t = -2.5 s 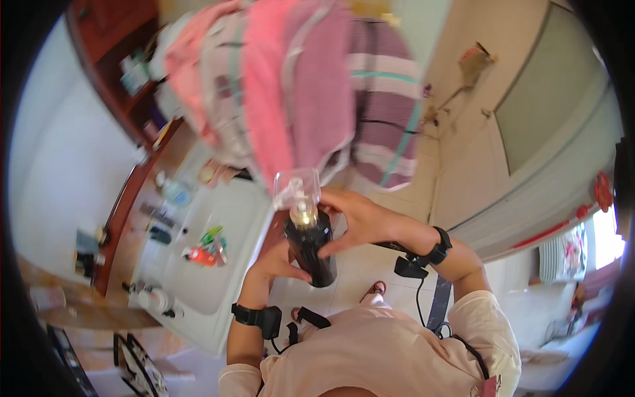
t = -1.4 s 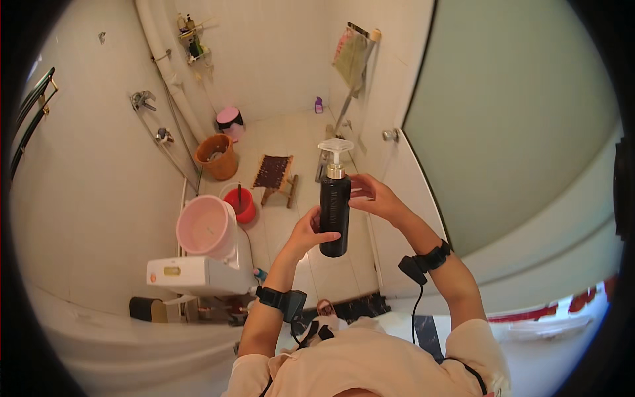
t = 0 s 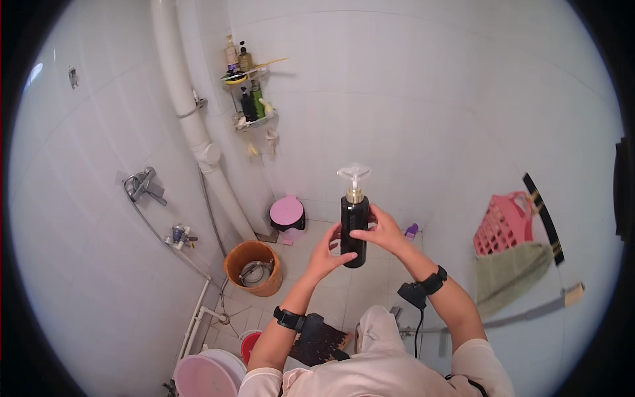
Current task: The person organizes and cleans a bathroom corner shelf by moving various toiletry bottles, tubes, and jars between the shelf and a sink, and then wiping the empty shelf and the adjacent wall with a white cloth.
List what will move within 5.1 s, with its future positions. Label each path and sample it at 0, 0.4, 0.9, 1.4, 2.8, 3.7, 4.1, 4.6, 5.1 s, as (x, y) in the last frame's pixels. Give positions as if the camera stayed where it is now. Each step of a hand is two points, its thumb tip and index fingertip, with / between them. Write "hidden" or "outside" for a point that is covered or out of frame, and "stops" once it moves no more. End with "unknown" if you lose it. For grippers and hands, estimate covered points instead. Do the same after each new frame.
black pump bottle: (354, 226) (317, 167) (277, 119) (260, 103) (257, 100) (257, 100) (257, 100) hidden hidden
left hand: (355, 256)/(340, 223) (322, 191)/(308, 174) (287, 133)/(270, 129) (263, 116)/(249, 106) (261, 128)/(247, 125) (367, 361)/(368, 358) (391, 376)/(395, 371) outside unknown
right hand: (352, 234)/(357, 212) (316, 176)/(316, 163) (295, 131)/(293, 118) (279, 116)/(277, 106) (266, 107)/(265, 102) (266, 238)/(270, 235) (280, 311)/(282, 307) outside unknown

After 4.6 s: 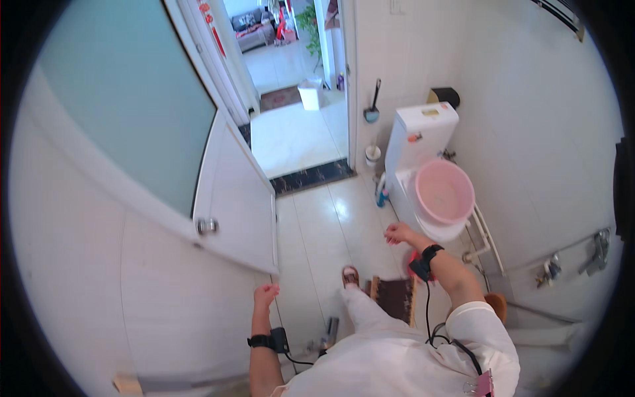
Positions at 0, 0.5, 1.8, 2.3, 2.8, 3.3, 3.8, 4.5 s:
left hand: (277, 285)/(277, 287) (274, 165)/(278, 174) (300, 52)/(301, 55) (329, 24)/(331, 25) (348, 9)/(350, 9) outside outside outside
right hand: (383, 233)/(384, 237) (319, 139)/(322, 143) (310, 38)/(311, 41) (341, 11)/(341, 13) outside outside outside outside

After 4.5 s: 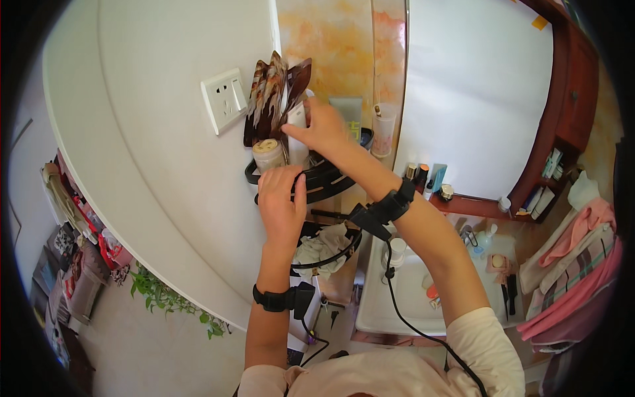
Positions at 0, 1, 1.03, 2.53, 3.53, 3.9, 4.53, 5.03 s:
white squeeze tube: (297, 132) (314, 115) (312, 113) (481, 205) (493, 190) (506, 189) stops
stack of red and gold face mask packets: (273, 99) (273, 99) (273, 99) (273, 99) (273, 99) (273, 99) (273, 99) (296, 117)
left hand: (302, 178)/(299, 170) (327, 148)/(307, 124) (325, 145)/(307, 120) (478, 230)/(476, 212) (491, 208)/(488, 193) (488, 203)/(484, 182) (274, 120)/(245, 95) (278, 91)/(258, 60)
right hand: (283, 129)/(307, 97) (314, 104)/(320, 80) (314, 104)/(319, 81) (484, 208)/(484, 206) (512, 216)/(508, 215) (506, 198)/(502, 197) (342, 152)/(342, 146) (340, 145)/(350, 143)

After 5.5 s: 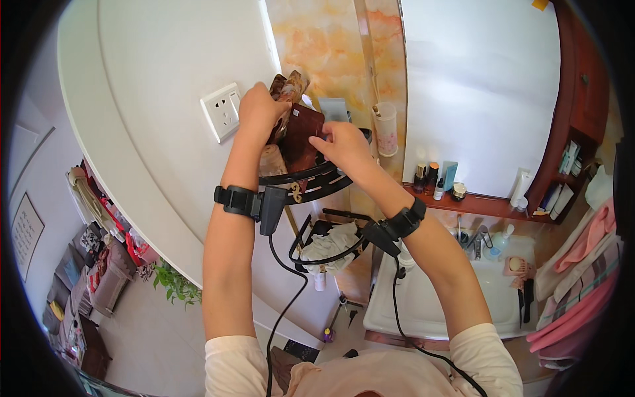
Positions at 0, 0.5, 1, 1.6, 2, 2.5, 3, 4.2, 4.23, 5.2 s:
stack of red and gold face mask packets: (294, 121) (276, 66) (407, 118) (478, 296) (458, 372) (439, 375) (438, 371) (467, 365) (463, 362) (467, 357)
red-brown wooden drawer: hidden hidden hidden hidden hidden (475, 355) (475, 362) (461, 386) (460, 384) (470, 366)
left hand: (285, 103)/(263, 94) (262, 68)/(260, 74) (404, 141)/(393, 101) (472, 290)/(475, 277) (455, 370)/(459, 359) (435, 374)/(438, 365) (435, 369)/(438, 362) (467, 356)/(472, 351) (465, 353)/(469, 349) (443, 361)/(450, 354)
right hand: (312, 139)/(320, 140) (289, 80)/(294, 96) (423, 107)/(403, 129) (501, 300)/(511, 288) (468, 369)/(465, 369) (462, 358)/(467, 352) (454, 376)/(460, 368) (444, 393)/(451, 390) (443, 391)/(450, 388) (455, 372)/(457, 368)

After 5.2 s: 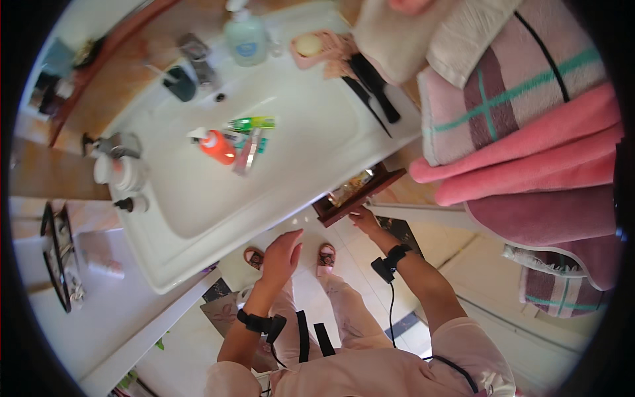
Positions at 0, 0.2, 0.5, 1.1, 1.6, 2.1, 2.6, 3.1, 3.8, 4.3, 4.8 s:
red-brown wooden drawer: (362, 198) (349, 186) (346, 179) hidden hidden hidden hidden hidden hidden hidden hidden
left hand: (301, 246)/(302, 230) (273, 253)/(273, 240) (207, 260)/(204, 250) unknown
right hand: (347, 216)/(347, 207) (341, 199)/(340, 190) (340, 185)/(339, 178) (106, 278)/(109, 268) unknown

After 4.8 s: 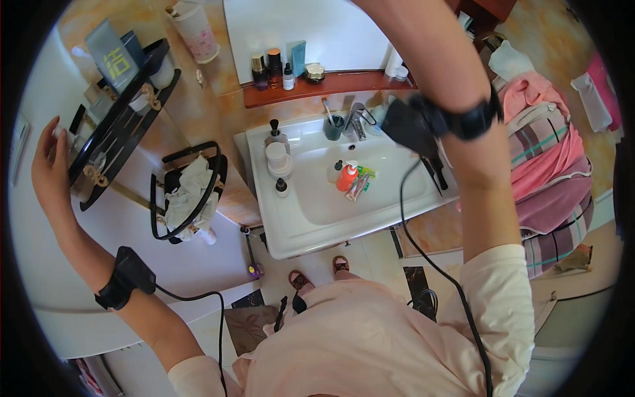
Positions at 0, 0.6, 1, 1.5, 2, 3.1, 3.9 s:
small clear spray bottle: (67, 142) (58, 161) (76, 153) (73, 150) stops
silver foil sachet: (267, 156) (372, 182) (367, 183) stops
grey tube with yellow lettering: (112, 57) (112, 57) (112, 57) (112, 57) (110, 66) (88, 161) (181, 180)
dark blue cup with toothbrush: (133, 49) (133, 49) (133, 49) (133, 49) (133, 49) (125, 75) (158, 30)
left hand: (59, 136)/(54, 121) (47, 151)/(43, 138) (66, 148)/(55, 133) (66, 131)/(54, 115) (91, 180)/(81, 166) (138, 190)/(106, 173) (216, 203)/(188, 181)

